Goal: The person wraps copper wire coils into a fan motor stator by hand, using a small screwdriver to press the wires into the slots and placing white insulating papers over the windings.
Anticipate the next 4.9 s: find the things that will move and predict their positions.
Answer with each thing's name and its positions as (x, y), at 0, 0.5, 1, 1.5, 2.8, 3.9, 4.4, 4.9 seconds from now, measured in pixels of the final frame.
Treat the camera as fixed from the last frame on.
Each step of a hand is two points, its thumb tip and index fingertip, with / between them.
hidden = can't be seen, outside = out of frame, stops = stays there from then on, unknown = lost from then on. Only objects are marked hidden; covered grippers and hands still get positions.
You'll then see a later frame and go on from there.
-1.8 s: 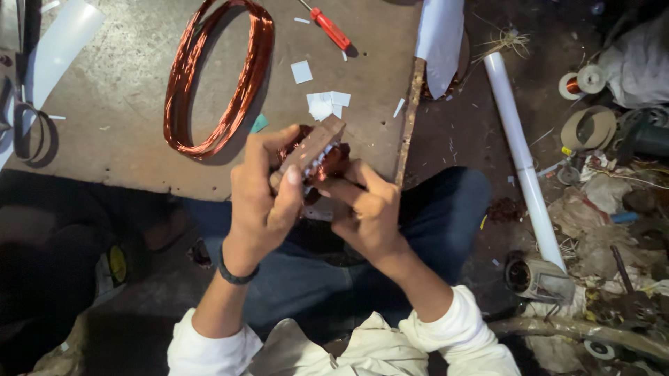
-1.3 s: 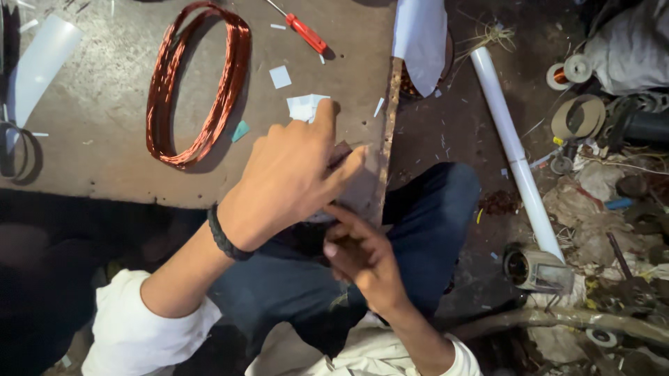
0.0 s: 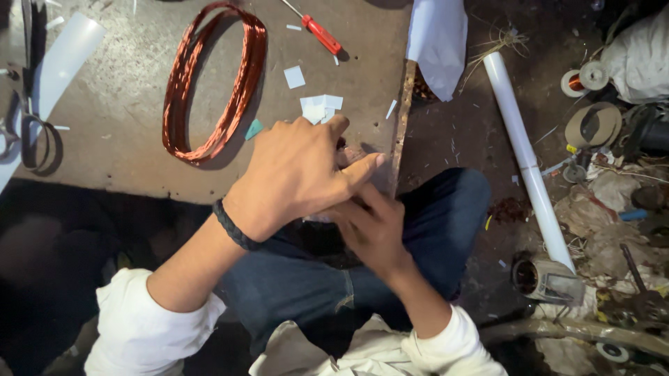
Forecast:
copper-wound motor stator: (329, 172) (328, 171) (326, 170) (328, 173) (332, 173) (322, 189) (311, 189) (310, 191)
left hand: (374, 160)/(332, 137) (370, 157)/(330, 135) (367, 159)/(332, 123) (367, 170)/(342, 150) (375, 167)/(335, 159) (324, 258)/(256, 202) (316, 241)/(303, 129) (300, 252)/(264, 196)
right hand: (332, 212)/(330, 202) (329, 245)/(325, 207) (313, 264)/(327, 211) (319, 225)/(312, 218) (339, 207)/(337, 204) (374, 212)/(383, 158) (333, 281)/(346, 250) (371, 225)/(371, 219)

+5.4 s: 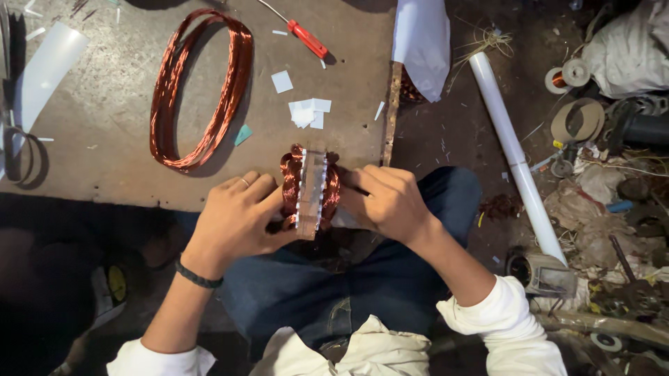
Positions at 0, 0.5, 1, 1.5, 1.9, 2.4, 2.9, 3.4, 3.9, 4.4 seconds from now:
left hand: (303, 228)/(287, 195) (295, 231)/(279, 195) (294, 230)/(293, 190) (265, 200)/(269, 176) (280, 198)/(291, 177) (286, 197)/(290, 181) (297, 182)/(290, 181) (295, 204)/(304, 179) (294, 189)/(315, 166) (275, 193)/(289, 171)
right hand: (345, 201)/(343, 190) (340, 194)/(336, 186) (346, 207)/(334, 195) (342, 207)/(342, 172) (339, 194)/(340, 171) (343, 193)/(346, 179) (352, 216)/(332, 202) (350, 212)/(333, 195) (335, 198)/(332, 180) (335, 198)/(331, 188)

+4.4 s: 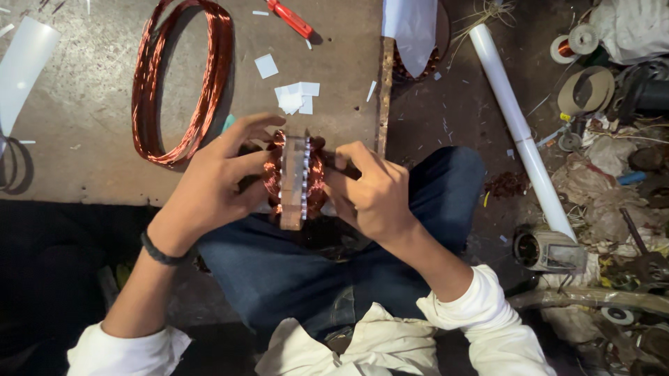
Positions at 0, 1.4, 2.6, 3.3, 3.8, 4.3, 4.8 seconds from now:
left hand: (267, 185)/(280, 161) (261, 192)/(265, 172) (267, 183)/(261, 178) (276, 185)/(281, 164) (274, 197)/(282, 164) (277, 176)/(277, 164) (278, 177)/(276, 165)
right hand: (329, 187)/(324, 176) (326, 180)/(320, 173) (330, 184)/(329, 173) (335, 182)/(337, 174) (333, 184)/(332, 176) (323, 183)/(322, 169) (324, 182)/(324, 169)

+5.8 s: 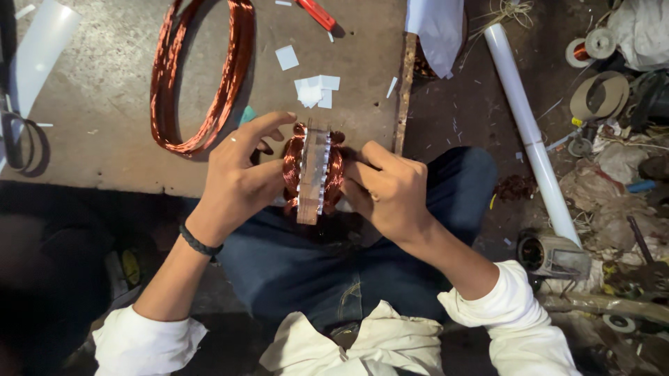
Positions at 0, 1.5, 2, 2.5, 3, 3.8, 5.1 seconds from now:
copper-wound motor stator: (314, 173) (314, 174) (312, 173) (311, 174) (320, 160) stops
red-handled screwdriver: (308, 6) (308, 6) (308, 6) (308, 6) outside (414, 194) (370, 184)
left hand: (287, 172)/(289, 164) (286, 174)/(294, 157) (287, 174)/(295, 162) (285, 182)/(298, 157) (285, 205)/(293, 163) (304, 222)/(306, 148) (285, 164)/(300, 153)
right hand: (339, 180)/(340, 167) (342, 186)/(345, 178) (340, 185)/(340, 173) (358, 158)/(364, 152) (297, 17)/outside (410, 203)/(404, 188) (373, 201)/(374, 192)

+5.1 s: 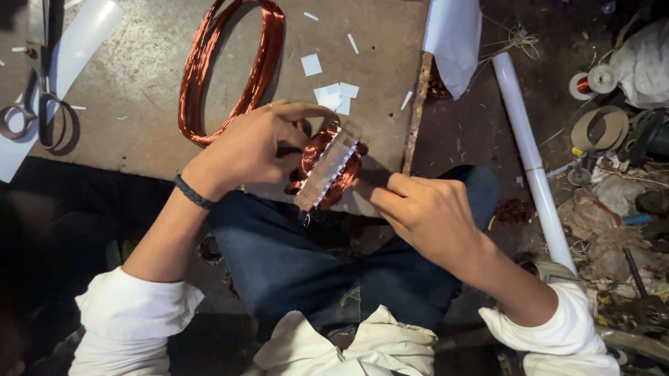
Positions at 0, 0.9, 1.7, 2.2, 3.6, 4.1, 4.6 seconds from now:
red-handled screwdriver: (376, 191) (377, 196) (377, 196) (370, 191) (372, 194) (380, 197) (391, 86)
left hand: (298, 166)/(313, 157) (300, 170)/(315, 156) (303, 169)/(317, 161) (305, 170)/(304, 156) (299, 162)/(305, 151) (303, 166)/(310, 153) (302, 161)/(311, 136)
right hand: (378, 208)/(380, 199) (378, 212)/(383, 204) (380, 213)/(378, 201) (371, 203)/(374, 197) (371, 194)/(372, 188) (380, 210)/(383, 202) (384, 83)/(383, 64)

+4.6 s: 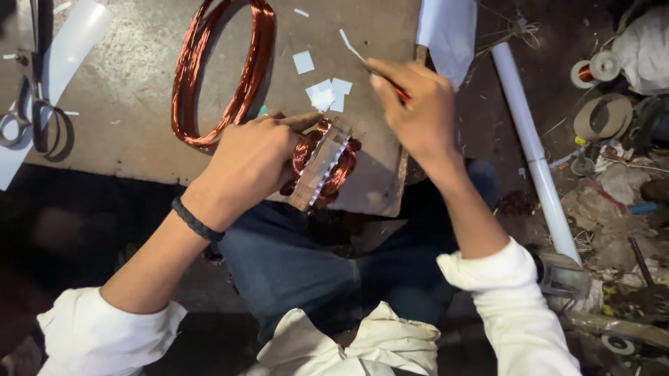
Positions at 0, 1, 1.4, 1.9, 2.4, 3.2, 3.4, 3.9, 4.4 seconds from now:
red-handled screwdriver: (382, 77) (350, 42) stops
left hand: (294, 157)/(303, 131) (297, 166)/(297, 153) (284, 172)/(289, 164) (269, 206)/(276, 187) (269, 207)/(286, 183) (307, 223)/(290, 179) (307, 219)/(299, 173) (306, 220)/(294, 177) (301, 217)/(284, 194)
right hand: (375, 74)/(374, 54) (340, 192)/(338, 177) (350, 207)/(346, 198) (337, 179)/(371, 124) (336, 179)/(329, 120) (336, 186)/(332, 172) (339, 191)/(338, 184) (341, 195)/(340, 189) (381, 308)/(383, 283)

